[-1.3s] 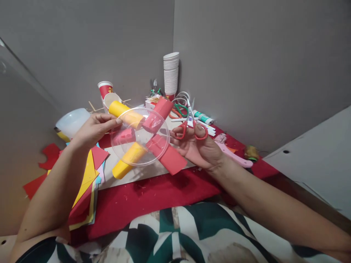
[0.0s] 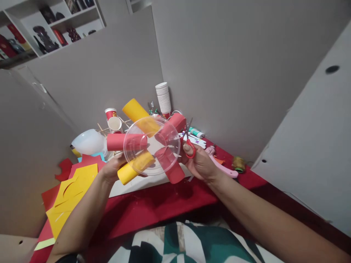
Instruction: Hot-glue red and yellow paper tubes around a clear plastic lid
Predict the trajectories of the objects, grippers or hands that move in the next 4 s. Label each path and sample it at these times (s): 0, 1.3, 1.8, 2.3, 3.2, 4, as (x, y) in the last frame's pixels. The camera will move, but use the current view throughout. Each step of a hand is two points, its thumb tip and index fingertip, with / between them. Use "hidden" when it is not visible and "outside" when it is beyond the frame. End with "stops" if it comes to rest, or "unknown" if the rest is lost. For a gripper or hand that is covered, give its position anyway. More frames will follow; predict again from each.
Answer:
clear plastic lid with red and yellow paper tubes: (152, 145) (144, 147) (146, 151) (143, 149) (136, 146) (140, 148)
small red-handled scissors: (187, 140) (125, 152) (128, 153) (126, 151) (137, 150) (142, 156)
left hand: (132, 155)/(143, 150) (136, 155)/(137, 153) (138, 159)/(138, 157) unknown
right hand: (182, 144)/(173, 144) (125, 157)/(125, 147) (129, 158)/(127, 151) (128, 155)/(125, 148) (134, 148)/(140, 167) (141, 155)/(146, 171)

